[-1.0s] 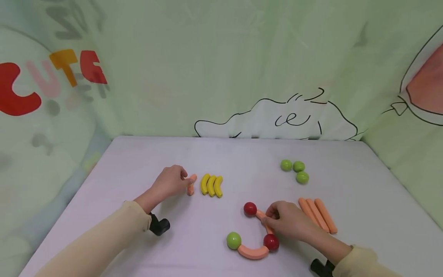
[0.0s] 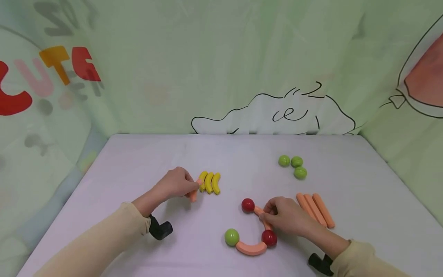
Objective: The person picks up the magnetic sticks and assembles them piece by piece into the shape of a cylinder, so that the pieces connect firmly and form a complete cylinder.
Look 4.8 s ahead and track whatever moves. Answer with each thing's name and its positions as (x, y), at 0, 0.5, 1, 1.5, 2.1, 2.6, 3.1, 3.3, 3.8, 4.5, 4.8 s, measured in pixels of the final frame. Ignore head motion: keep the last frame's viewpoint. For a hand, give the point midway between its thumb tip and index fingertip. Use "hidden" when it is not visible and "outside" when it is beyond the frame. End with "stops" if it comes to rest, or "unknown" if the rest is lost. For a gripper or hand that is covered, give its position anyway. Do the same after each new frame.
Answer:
magnetic ring assembly of peach curves and red and green balls: (269, 239) (269, 238) (269, 238) (272, 237) (271, 236) (270, 233) (269, 230) (270, 229) (269, 227) stops
curved peach magnetic stick: (195, 189) (227, 209) (229, 210) (230, 216) (231, 219) (231, 220) (230, 222) (230, 224) (229, 225) (230, 226) (231, 228)
left hand: (206, 191) (240, 208) (244, 208) (244, 217) (245, 219) (244, 221) (243, 223) (242, 223) (242, 224) stops
right hand: (272, 217) (273, 217) (272, 217) (271, 216) (284, 233) (280, 235) (280, 232) (280, 230) (280, 231) (280, 227) (280, 227)

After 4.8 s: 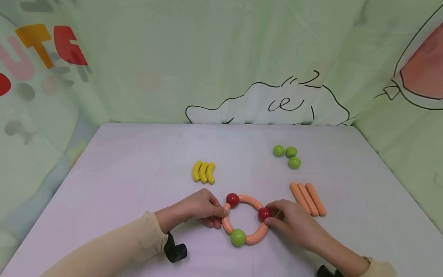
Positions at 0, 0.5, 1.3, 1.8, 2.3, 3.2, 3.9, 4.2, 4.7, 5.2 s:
straight peach magnetic stick: (316, 199) (316, 199) (316, 199) (316, 199) (316, 200) (323, 191) (275, 205) (259, 220) (251, 229) (249, 233)
right hand: (274, 217) (274, 213) (273, 210) (276, 206) (331, 195) (335, 192) (283, 209) (267, 223) (258, 233) (256, 237)

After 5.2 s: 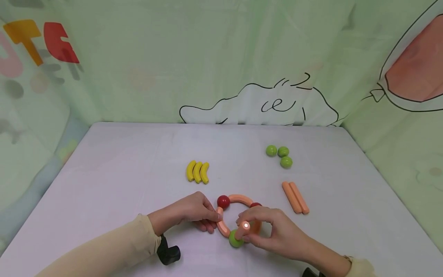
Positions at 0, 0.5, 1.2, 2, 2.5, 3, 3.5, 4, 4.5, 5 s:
magnetic ring assembly of peach curves and red and green balls: (255, 205) (256, 207) (256, 210) (256, 210) (256, 210) (256, 210) (256, 210) (256, 209) (254, 220) (252, 225)
curved peach magnetic stick: (221, 223) (221, 224) (221, 224) (221, 224) (221, 225) (221, 224) (221, 224) (221, 222) (217, 205) (217, 203)
straight peach magnetic stick: (242, 231) (242, 231) (242, 232) (242, 232) (242, 232) (242, 232) (242, 232) (241, 229) (223, 221) (220, 220)
straight peach magnetic stick: (300, 198) (300, 198) (299, 199) (300, 192) (304, 191) (298, 186) (271, 198) (268, 199) (267, 202) (259, 213)
right hand: (250, 234) (258, 223) (308, 188) (312, 194) (312, 190) (304, 184) (280, 201) (276, 201) (274, 204) (266, 214)

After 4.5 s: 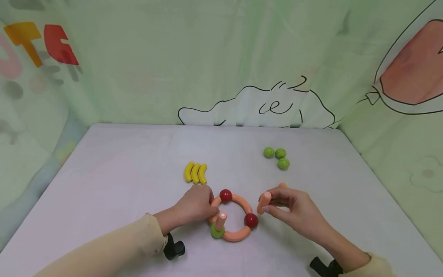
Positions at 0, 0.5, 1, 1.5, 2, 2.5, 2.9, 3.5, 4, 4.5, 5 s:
magnetic ring assembly of peach curves and red and green balls: (251, 221) (249, 225) (249, 226) (249, 226) (250, 226) (250, 227) (250, 227) (246, 233) (240, 237) (235, 242) (232, 240)
curved peach magnetic stick: (215, 206) (215, 204) (214, 204) (215, 204) (216, 203) (214, 205) (214, 205) (222, 198) (228, 196) (229, 200) (231, 199)
straight peach magnetic stick: (221, 222) (218, 220) (218, 219) (218, 219) (218, 219) (218, 219) (218, 219) (215, 209) (215, 202) (215, 201) (217, 197)
straight peach magnetic stick: (264, 202) (256, 213) (256, 216) (255, 216) (255, 216) (255, 216) (255, 216) (251, 222) (246, 227) (240, 233) (236, 231)
left hand: (224, 209) (223, 210) (223, 211) (222, 212) (224, 210) (218, 209) (225, 226) (223, 218) (224, 213) (224, 213) (224, 208)
right hand: (271, 205) (264, 215) (263, 218) (264, 214) (254, 201) (250, 202) (250, 203) (257, 208) (261, 215) (263, 215) (258, 207)

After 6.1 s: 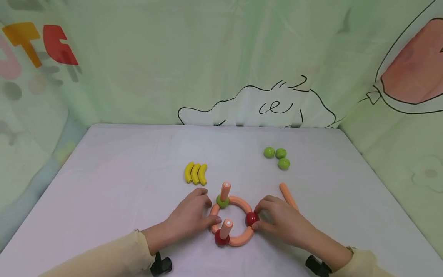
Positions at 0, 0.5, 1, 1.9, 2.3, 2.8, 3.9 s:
magnetic ring assembly of peach curves and red and green balls: (221, 239) (218, 237) (215, 235) (211, 231) (209, 228) stops
curved peach magnetic stick: (240, 202) (243, 206) (243, 208) (245, 212) stops
straight peach magnetic stick: (225, 192) (228, 191) (230, 191) (233, 191) stops
straight peach magnetic stick: (226, 229) (222, 227) (218, 225) (213, 221) stops
right hand: (263, 222) (262, 223) (257, 211) (257, 212) (257, 214) (258, 215) (298, 198)

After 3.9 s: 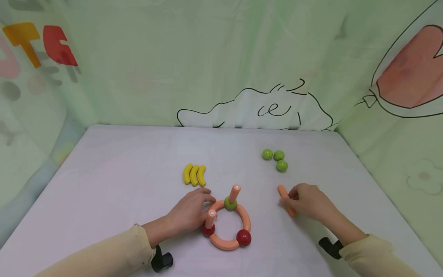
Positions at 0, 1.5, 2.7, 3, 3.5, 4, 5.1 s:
magnetic ring assembly of peach curves and red and green balls: (208, 229) (208, 229) (208, 230) (208, 230) (208, 228) (208, 228) (205, 211)
straight peach magnetic stick: (234, 194) (234, 194) (234, 194) (234, 194) (234, 194) (235, 193) (243, 198)
straight peach magnetic stick: (210, 219) (210, 219) (210, 219) (210, 219) (218, 219) (218, 219) (214, 207)
straight peach magnetic stick: (287, 200) (252, 222) (249, 231) (250, 230) (250, 230) (250, 230) (237, 233)
left hand: (226, 210) (225, 210) (224, 209) (219, 206) (220, 222) (218, 226) (223, 213)
right hand: (296, 200) (261, 223) (258, 227) (259, 217) (253, 210) (251, 210) (250, 205)

